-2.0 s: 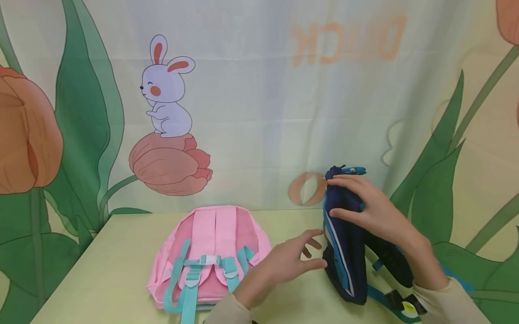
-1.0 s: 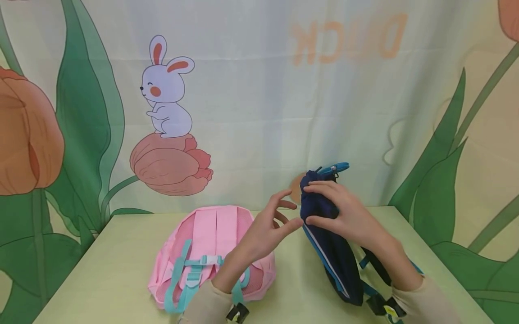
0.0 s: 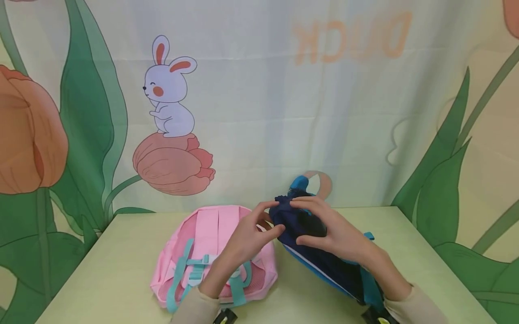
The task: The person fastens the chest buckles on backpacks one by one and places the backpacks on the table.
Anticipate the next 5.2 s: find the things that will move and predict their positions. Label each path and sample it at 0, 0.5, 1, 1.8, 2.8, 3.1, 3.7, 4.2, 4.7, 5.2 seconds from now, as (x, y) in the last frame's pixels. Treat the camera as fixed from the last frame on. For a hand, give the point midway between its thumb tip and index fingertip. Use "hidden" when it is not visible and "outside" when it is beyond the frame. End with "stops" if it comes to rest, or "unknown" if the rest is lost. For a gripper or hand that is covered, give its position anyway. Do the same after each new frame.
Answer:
navy backpack with teal straps: (324, 248) (328, 251) (333, 257) (339, 258) stops
left hand: (280, 210) (279, 225) (280, 245) (288, 274) (291, 278) (300, 266) (319, 246) (324, 243) (324, 251) (325, 254)
right hand: (291, 217) (322, 218) (347, 228) (356, 246) (353, 244) (349, 242) (332, 243) (322, 245) (323, 251) (330, 255)

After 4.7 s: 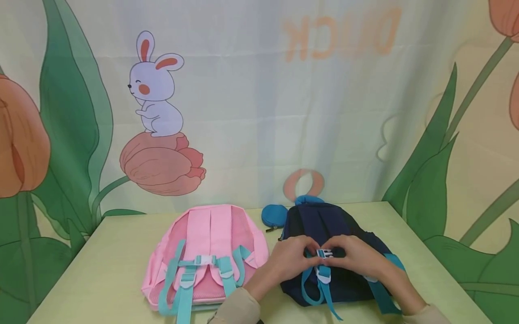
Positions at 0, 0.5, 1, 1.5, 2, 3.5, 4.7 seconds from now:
right hand: (316, 248) (323, 253) (338, 252) (346, 253) (351, 244) (358, 216) (331, 242)

